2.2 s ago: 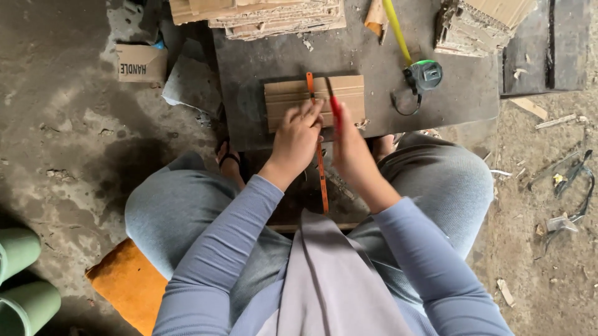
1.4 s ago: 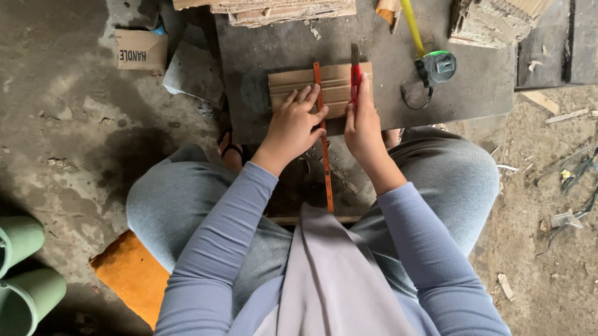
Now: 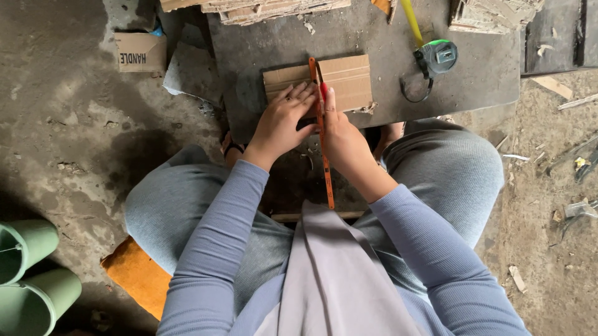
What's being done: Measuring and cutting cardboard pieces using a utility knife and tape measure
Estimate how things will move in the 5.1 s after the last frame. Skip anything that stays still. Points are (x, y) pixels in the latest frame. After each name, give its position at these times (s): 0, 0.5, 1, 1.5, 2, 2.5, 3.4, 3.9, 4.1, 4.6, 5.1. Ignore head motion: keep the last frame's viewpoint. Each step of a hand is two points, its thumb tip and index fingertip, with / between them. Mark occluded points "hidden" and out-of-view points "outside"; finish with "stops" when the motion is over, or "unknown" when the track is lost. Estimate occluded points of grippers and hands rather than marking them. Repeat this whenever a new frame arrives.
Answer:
red utility knife: (323, 88) (320, 84) (315, 81) (318, 91) (319, 95) (320, 92) (324, 109) (324, 118) (325, 113) (328, 134) (330, 82)
left hand: (319, 127)/(318, 96) (320, 133)/(315, 102) (317, 131)/(309, 105) (319, 130)/(312, 101) (319, 131)/(313, 102) (315, 131)/(314, 102) (317, 129)/(316, 96) (315, 128)/(315, 94) (314, 129)/(316, 95) stops
right hand: (332, 132)/(332, 89) (327, 129)/(327, 87) (321, 121)/(318, 83) (327, 133)/(324, 94) (324, 136)/(326, 98) (325, 133)/(326, 93) (331, 156)/(331, 112) (335, 163)/(331, 120) (333, 157)/(330, 114) (340, 177)/(335, 136) (340, 115)/(337, 77)

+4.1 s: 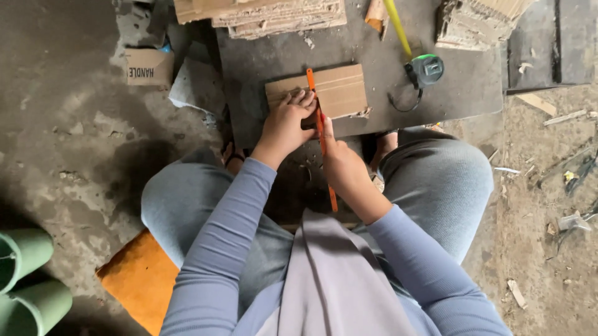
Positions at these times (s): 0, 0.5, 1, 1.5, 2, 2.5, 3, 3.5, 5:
red utility knife: (323, 118) (326, 137) (328, 88) (314, 89) (318, 117) (329, 144) (313, 85) (316, 105) (334, 62)
orange hacksaw blade: (322, 140) (321, 140) (323, 142) (320, 139) (320, 140) (320, 140) (321, 141) (321, 139) (303, 133)
left hand: (314, 133)/(315, 102) (315, 133)/(314, 101) (317, 135)/(314, 105) (309, 125)/(310, 113) (313, 121)/(314, 101) (314, 123)/(315, 100) (311, 124)/(312, 115) (313, 121)/(314, 105) (301, 113)/(313, 97)
right hand: (331, 159)/(328, 118) (338, 178)/(333, 139) (338, 118)/(335, 83) (323, 126)/(323, 89) (331, 158)/(327, 120) (342, 179)/(336, 144) (329, 122)/(316, 88) (326, 144)/(322, 107) (342, 100)/(355, 72)

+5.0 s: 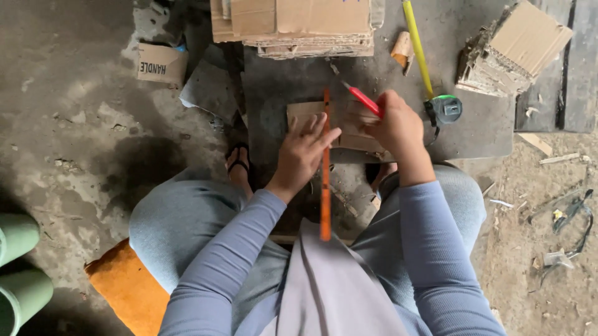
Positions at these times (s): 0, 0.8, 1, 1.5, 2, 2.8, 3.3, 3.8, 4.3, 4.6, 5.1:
red utility knife: (361, 96) (299, 97) (296, 112) (301, 111) (547, 39) outside outside (481, 201) (368, 180) (358, 178) (361, 181)
orange hacksaw blade: (325, 164) (241, 152) (253, 154) (251, 152) (320, 165) (351, 167) (273, 170) (169, 184) (288, 180) (293, 171) (291, 166)
small brown cardboard strip: (336, 126) (302, 122) (299, 121) (302, 116) (550, 36) (550, 50) stops
large printed cardboard sheet: (301, 16) (301, 16) (301, 16) (301, 16) (301, 16) (301, 16) outside (387, 113) (336, 121) (333, 119) (327, 132)
left hand: (325, 144)/(339, 131) (256, 114)/(269, 100) (266, 117)/(275, 104) (272, 111)/(281, 101) (345, 125)/(356, 127) (372, 140)/(381, 135) (280, 142)/(297, 135) (193, 143)/(216, 129) (293, 153)/(307, 142) (291, 142)/(311, 137) (285, 136)/(307, 130)
right hand: (363, 133)/(379, 108) (308, 118)/(312, 92) (307, 155)/(301, 85) (316, 148)/(311, 80) (531, 89)/outside (406, 18)/(406, 22) outside (467, 198)/(468, 182) (385, 186)/(383, 179) (377, 187)/(372, 175) (384, 187)/(378, 179)

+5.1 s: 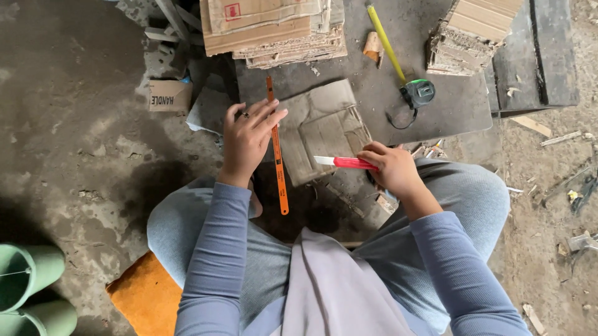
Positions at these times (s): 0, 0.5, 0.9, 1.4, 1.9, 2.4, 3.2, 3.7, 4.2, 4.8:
red utility knife: (348, 162) (353, 151) (356, 149) (352, 149) (363, 130) (372, 96) (361, 130) (367, 126) (367, 120) (421, 83)
orange hacksaw blade: (277, 146) (303, 141) (323, 142) (324, 144) (322, 138) (316, 145) (330, 138) (332, 140) (325, 138) (323, 136)
large printed cardboard sheet: (320, 132) (320, 126) (318, 121) (313, 120) (310, 121) (315, 121) (324, 119) (320, 125) stops
left hand: (269, 120)/(286, 112) (293, 123)/(305, 116) (318, 137)/(324, 131) (322, 139)/(326, 135) (319, 131)/(320, 128) (315, 137)/(316, 134) (332, 136)/(330, 131) (333, 135)/(332, 132) (324, 141)/(322, 132) (323, 177)/(334, 136)
right hand: (369, 166)/(362, 158) (368, 161)/(365, 151) (359, 156)/(357, 149) (354, 160)/(353, 151) (356, 147)/(366, 150) (370, 114)/(373, 104) (351, 157)/(368, 155) (365, 151)/(372, 148) (359, 147)/(368, 148) (404, 100)/(439, 80)

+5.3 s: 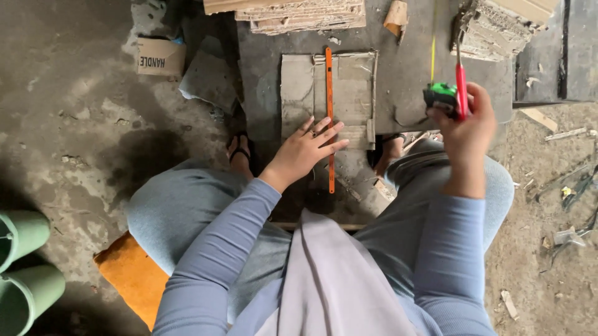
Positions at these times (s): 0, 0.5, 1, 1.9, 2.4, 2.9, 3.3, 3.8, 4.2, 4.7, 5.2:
red utility knife: (460, 82) (392, 108) (383, 100) (381, 98) (381, 97) (432, 87) (464, 67) (381, 118) (386, 112) stops
green and black tape measure: (443, 98) (399, 104) (400, 98) (397, 101) (397, 101) (413, 85) (430, 86) (439, 87) stops
left hand: (312, 146)/(347, 140) (326, 150)/(345, 138) (325, 147)/(343, 134) (326, 151)/(339, 135) (325, 156)/(338, 136) (321, 146)/(338, 135) (329, 117)/(335, 104) (334, 138)/(333, 79) (334, 138)/(332, 80) (339, 141)/(333, 79) (339, 141)/(332, 77)
right hand: (428, 112)/(459, 89) (408, 113)/(397, 97) (404, 107)/(389, 88) (402, 110)/(390, 88) (403, 111)/(390, 88) (416, 96)/(427, 72) (437, 87)/(463, 70) (364, 141)/(382, 145) (370, 139)/(386, 141) stops

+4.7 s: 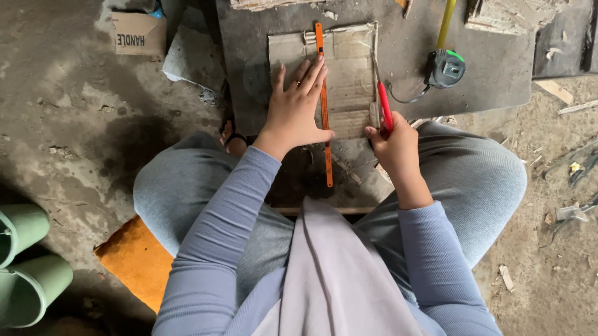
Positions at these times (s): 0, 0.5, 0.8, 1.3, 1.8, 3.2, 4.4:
red utility knife: (384, 101) (383, 101) (387, 94) (325, 55) (324, 58) (330, 93) (332, 114)
left hand: (334, 137)/(325, 67) (334, 137)/(324, 65) (334, 136)/(322, 66) (325, 125)/(320, 66) stops
right hand: (369, 130)/(387, 135) (368, 130)/(385, 134) (371, 126)/(389, 124) (335, 88)/(334, 54) (332, 94)/(334, 61) (339, 134)/(338, 97) (335, 154)/(339, 120)

